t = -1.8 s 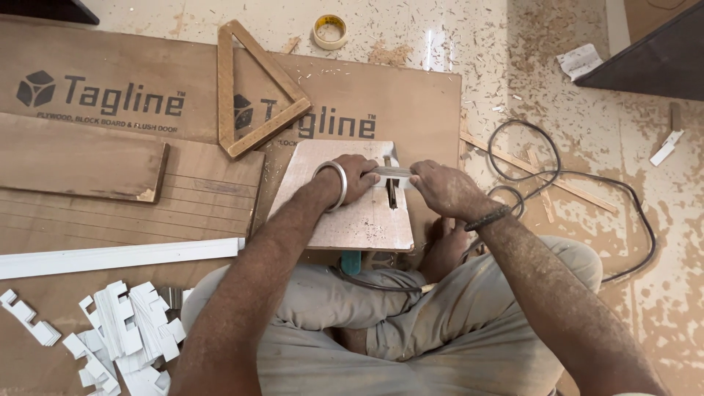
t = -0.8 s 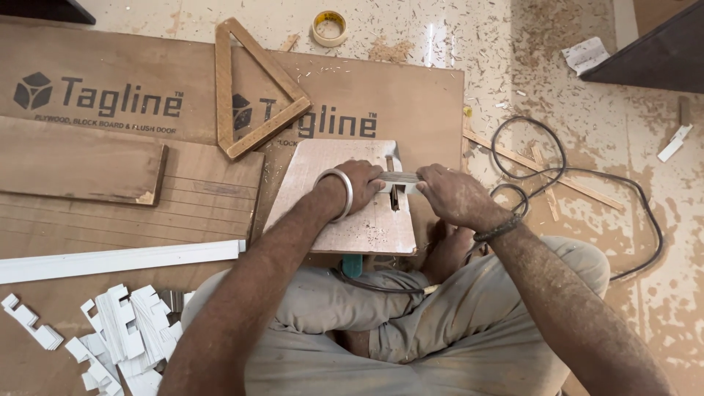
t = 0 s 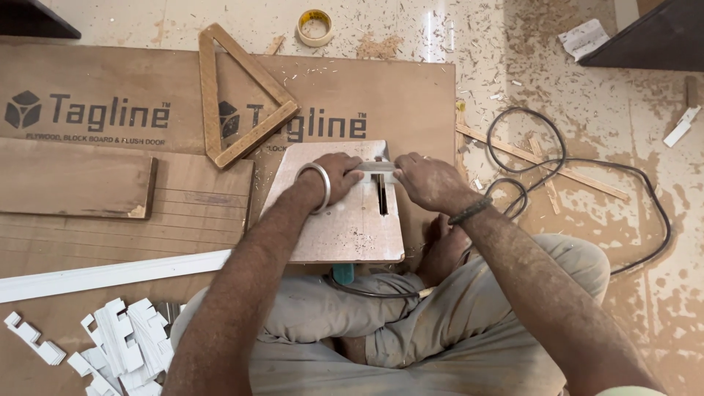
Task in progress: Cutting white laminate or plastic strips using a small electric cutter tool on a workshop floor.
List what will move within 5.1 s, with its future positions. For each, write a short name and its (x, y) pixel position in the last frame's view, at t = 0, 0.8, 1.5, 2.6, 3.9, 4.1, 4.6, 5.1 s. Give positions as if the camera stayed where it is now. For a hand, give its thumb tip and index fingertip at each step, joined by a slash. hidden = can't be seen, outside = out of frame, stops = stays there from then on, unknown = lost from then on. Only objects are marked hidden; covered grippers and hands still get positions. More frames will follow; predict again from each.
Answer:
stack of notched laminate strips: (377, 169) (379, 174) (384, 177) (385, 179) (387, 176) (387, 176) (386, 170) (497, 200)
left hand: (361, 174)/(359, 167) (364, 173)/(361, 176) (367, 175)/(365, 180) (367, 178)/(363, 181) (369, 181)/(365, 178) (370, 180)/(368, 174) (363, 164)/(360, 152) (361, 253)/(365, 216)
right hand: (397, 172)/(403, 168) (400, 168)/(404, 173) (404, 169)/(408, 175) (406, 178)/(408, 175) (407, 183)/(410, 174) (409, 180)/(412, 172) (412, 169)/(417, 168) (517, 215)/(485, 227)

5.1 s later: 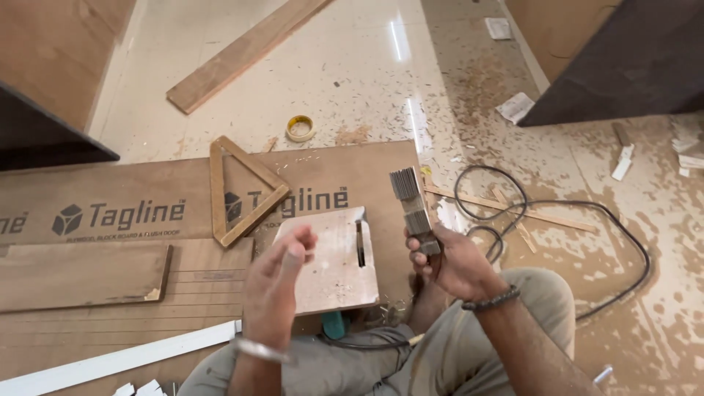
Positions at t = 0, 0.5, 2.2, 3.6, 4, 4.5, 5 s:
stack of notched laminate strips: (415, 211) (464, 235) outside outside outside stops
left hand: (298, 243)/(307, 225) (381, 375)/(376, 358) outside outside outside outside outside
right hand: (432, 221)/(411, 233) (472, 244)/(445, 252) unknown

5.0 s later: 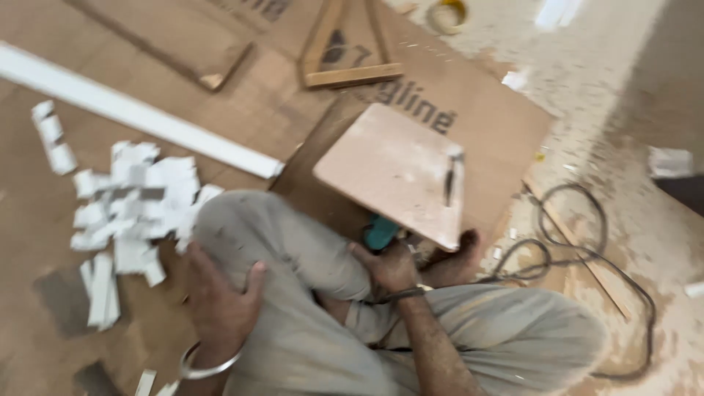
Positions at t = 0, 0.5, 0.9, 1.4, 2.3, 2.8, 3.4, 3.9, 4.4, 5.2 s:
white laminate strip: (219, 303) (219, 303) (219, 303) (221, 306) (196, 336) (218, 313) (275, 376) (274, 389) (295, 371) (287, 328)
grey-brown laminate strip: (216, 292) (216, 292) (216, 292) (216, 292) (216, 292) (216, 292) (216, 292) (216, 292) (216, 292) (262, 347)
left hand: (265, 266)/(193, 242) (256, 370)/(222, 345) (251, 321)/(216, 306) (253, 317)/(235, 296) (226, 323)/(204, 311) (220, 331)/(210, 322) (275, 379)/(284, 348) (239, 390)/(240, 350) (210, 359)/(197, 335) (280, 381)/(265, 383)
right hand: (354, 248)/(377, 240) (382, 215)/(401, 205) (395, 225)/(407, 226) (422, 238)/(435, 222) (426, 262)/(442, 237) (400, 282)/(409, 258) (260, 347)/(260, 334) (280, 358)/(281, 349) (308, 388)/(292, 356) (287, 338)/(276, 321)

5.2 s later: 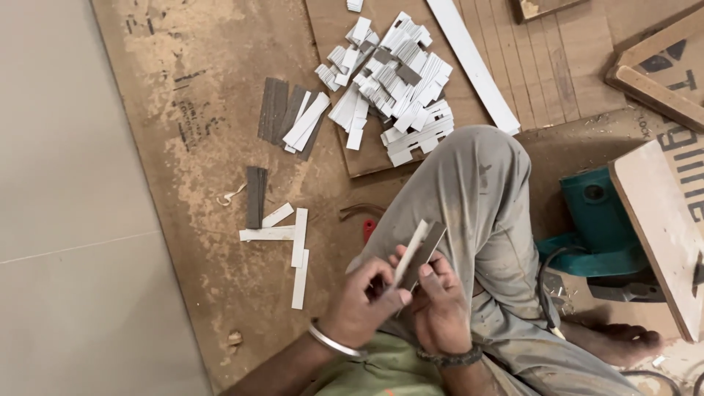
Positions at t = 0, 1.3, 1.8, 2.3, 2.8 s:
grey-brown laminate strip: (408, 257) (422, 274) stops
left hand: (405, 294)/(387, 285) (307, 247)/(289, 240) (302, 238)/(287, 223) (290, 240)/(289, 220) (278, 241)/(277, 227)

